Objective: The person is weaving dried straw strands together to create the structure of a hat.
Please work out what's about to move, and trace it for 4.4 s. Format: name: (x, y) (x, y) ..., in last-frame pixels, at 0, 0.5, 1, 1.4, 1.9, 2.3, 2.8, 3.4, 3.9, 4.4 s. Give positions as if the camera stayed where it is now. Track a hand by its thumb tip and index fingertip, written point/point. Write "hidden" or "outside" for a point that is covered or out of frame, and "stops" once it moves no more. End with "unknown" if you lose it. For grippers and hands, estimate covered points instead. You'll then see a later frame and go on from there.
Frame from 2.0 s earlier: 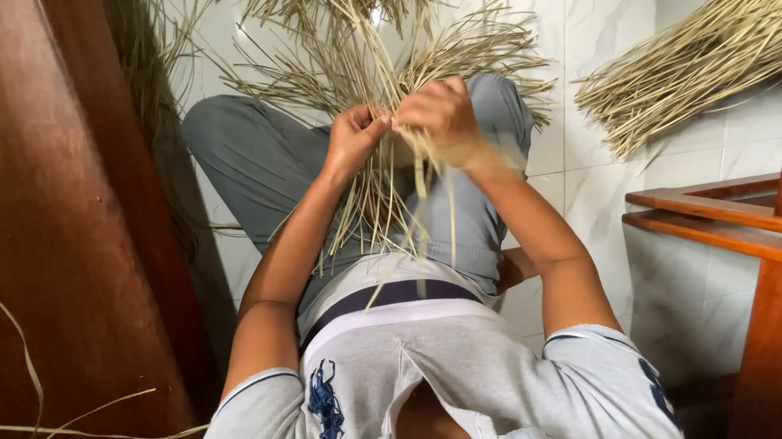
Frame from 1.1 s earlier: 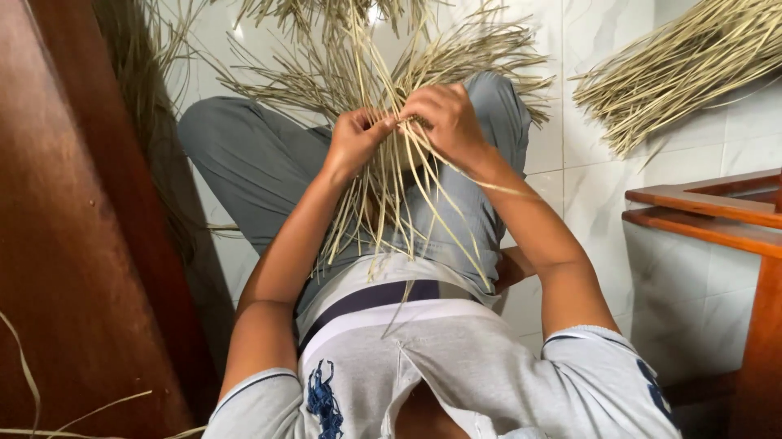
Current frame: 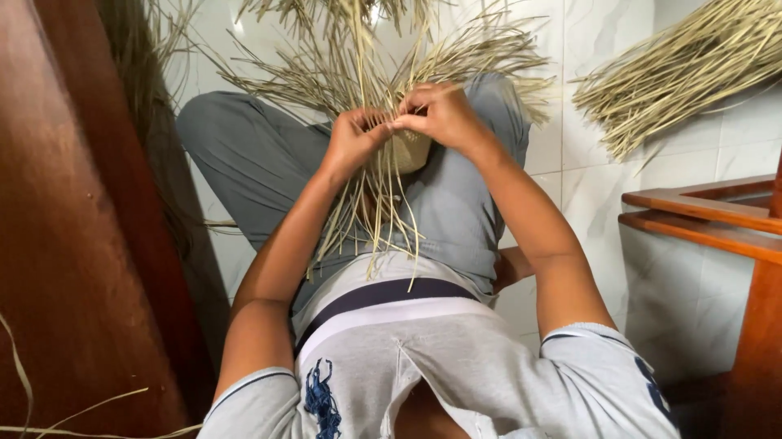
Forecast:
partly woven straw hat with loose strands: (396, 129) (396, 131) (394, 133) (393, 140) (393, 146) (394, 148) (391, 145) (392, 143) (390, 141) (387, 136)
left hand: (391, 129)/(390, 120) (392, 125)/(394, 126) (390, 130)/(389, 141) (395, 141)/(393, 150) (400, 149)/(395, 156) (398, 149)/(399, 154) (397, 144)/(400, 148) (396, 147)/(393, 147) (395, 139)/(399, 135) (396, 139)/(391, 141)
right hand: (397, 124)/(404, 116) (406, 129)/(409, 127) (403, 137)/(409, 138) (405, 142)/(408, 142) (410, 150)/(411, 142) (409, 153)/(414, 156) (407, 153)/(410, 155) (399, 134)/(407, 134) (406, 131)/(399, 132) (384, 128)/(391, 125)

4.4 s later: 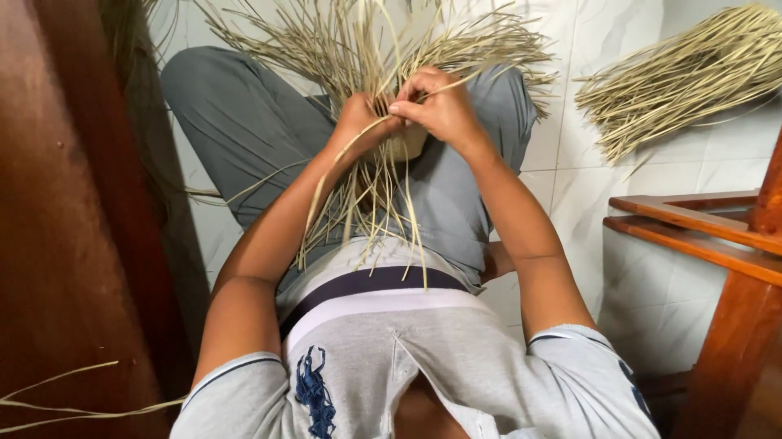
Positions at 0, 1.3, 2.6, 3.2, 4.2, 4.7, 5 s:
partly woven straw hat with loose strands: (395, 118) (395, 121) (400, 120) (398, 117) (403, 97) (406, 93) (397, 90)
left hand: (402, 122)/(396, 123) (399, 114)/(395, 125) (395, 127)/(397, 130) (409, 128)/(389, 133) (423, 108)/(421, 94) (431, 91)/(419, 85) (419, 77)/(405, 72)
right hand: (393, 109)/(402, 107) (405, 130)/(404, 134) (419, 59)/(436, 46) (416, 92)/(428, 102) (434, 96)/(446, 95) (412, 121)/(411, 118) (408, 107)/(406, 92)

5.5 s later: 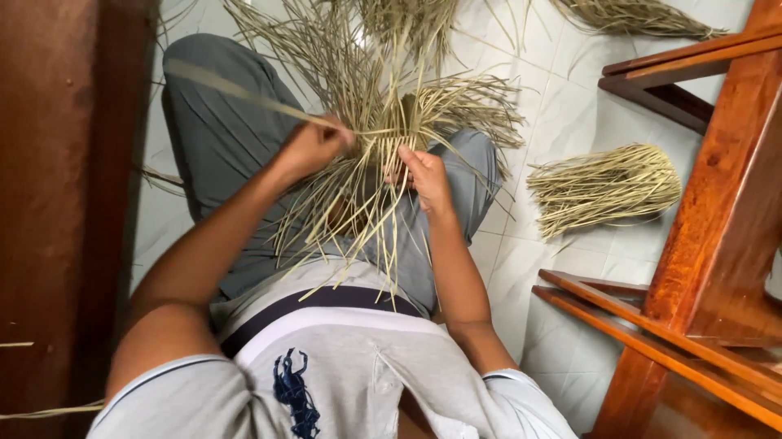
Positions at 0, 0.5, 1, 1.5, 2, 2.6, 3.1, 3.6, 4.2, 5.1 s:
left hand: (351, 141)/(347, 142) (376, 135)/(369, 127) (379, 143)/(374, 143) (367, 156)/(380, 149) (375, 158)/(380, 149) (378, 157)/(377, 158) (367, 132)/(367, 132) (375, 136)/(377, 134) (372, 123)/(378, 126) (382, 127)/(389, 119)
right hand: (403, 147)/(397, 158) (401, 146)/(395, 156) (399, 150)/(393, 156) (406, 154)/(396, 159) (391, 154)/(383, 162) (397, 166)/(391, 166) (437, 150)/(419, 160) (377, 119)/(383, 112) (382, 121)/(394, 117) (390, 132)/(387, 114)

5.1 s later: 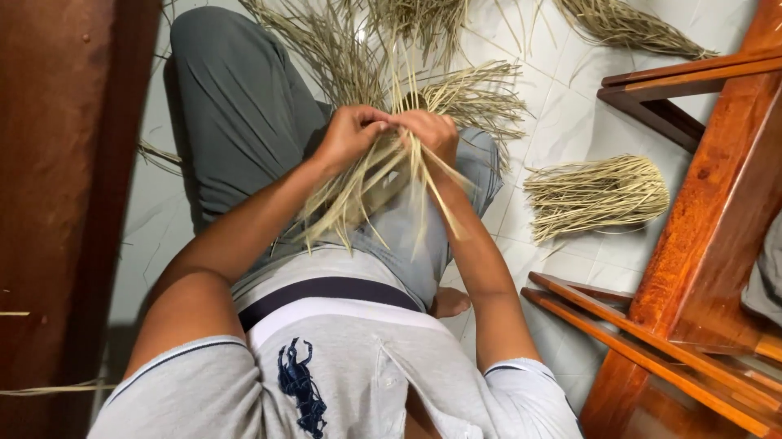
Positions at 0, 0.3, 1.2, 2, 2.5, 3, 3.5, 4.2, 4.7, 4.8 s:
left hand: (385, 130)/(392, 123) (382, 131)/(387, 126) (384, 124)/(385, 122) (393, 137)/(395, 130) (392, 131)/(392, 129) (389, 131)/(391, 135) (390, 133)/(390, 132) (386, 138)/(391, 133) (393, 147)/(391, 146) (393, 144)/(393, 141)
right hand: (394, 136)/(391, 118) (385, 127)/(393, 121) (387, 137)/(392, 136) (401, 129)/(398, 125) (394, 145)/(399, 145) (395, 141)/(401, 141) (399, 132)/(404, 134) (396, 130)/(401, 126) (410, 110)/(410, 114) (404, 116)/(408, 116)

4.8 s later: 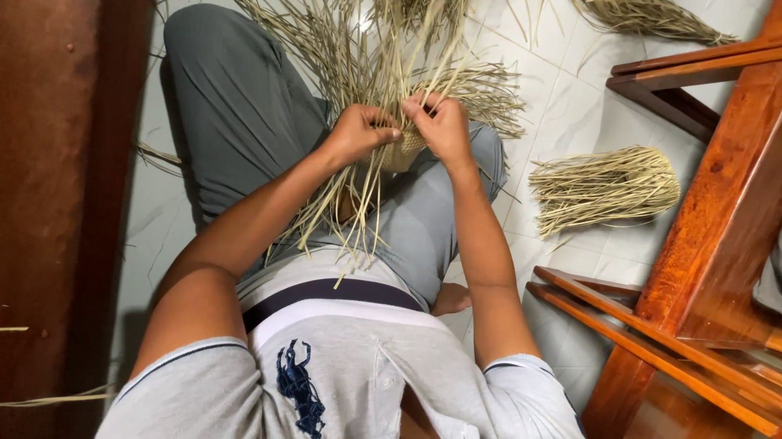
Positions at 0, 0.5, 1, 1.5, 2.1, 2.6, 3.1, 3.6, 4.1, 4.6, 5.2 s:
partly woven straw hat with loose strands: (398, 128) (397, 129) (397, 127) (393, 124) (391, 130) (389, 132) (388, 139) (381, 139) (390, 147) (373, 149) (374, 153)
left hand: (395, 137)/(395, 134) (393, 140)/(395, 134) (396, 137)/(395, 136) (386, 121)/(387, 130) (384, 133)/(388, 126) (384, 140)/(385, 135) (386, 141)/(380, 139) (377, 143)/(378, 143) (374, 159)/(371, 152) (373, 157)/(371, 157) (382, 159)/(366, 165)
right hand: (405, 107)/(410, 107) (397, 125)/(404, 119) (416, 72)/(417, 68) (394, 138)/(397, 136) (395, 131)/(409, 127) (404, 118)/(405, 123) (395, 145)/(398, 148) (395, 148)/(390, 137) (414, 112)/(405, 115) (377, 140)/(382, 140) (381, 149)/(397, 144)

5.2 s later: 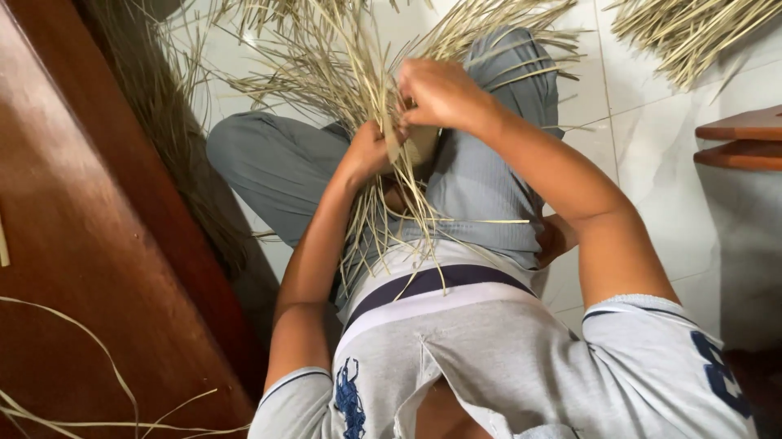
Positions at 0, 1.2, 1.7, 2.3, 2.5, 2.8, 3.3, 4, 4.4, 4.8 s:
partly woven straw hat with loose strands: (400, 128) (405, 126) (407, 123) (402, 110) (401, 107) (405, 108) (400, 108) (394, 102) (395, 105) (405, 119)
left hand: (407, 130)/(403, 142) (406, 132)/(407, 137) (421, 122)/(409, 137) (414, 117)/(414, 106) (419, 115)/(416, 105) (416, 113)/(410, 102) (382, 83)/(382, 87) (378, 95)/(375, 96) (372, 122)/(364, 123) (402, 143)/(407, 140)
right hand: (405, 118)/(416, 102) (417, 102)/(422, 116) (429, 154)/(436, 154) (425, 104)/(440, 111) (421, 102)/(430, 107) (409, 130)/(405, 127) (424, 119)/(431, 143) (423, 122)/(421, 135) (426, 119)/(424, 134) (404, 140)/(410, 149)

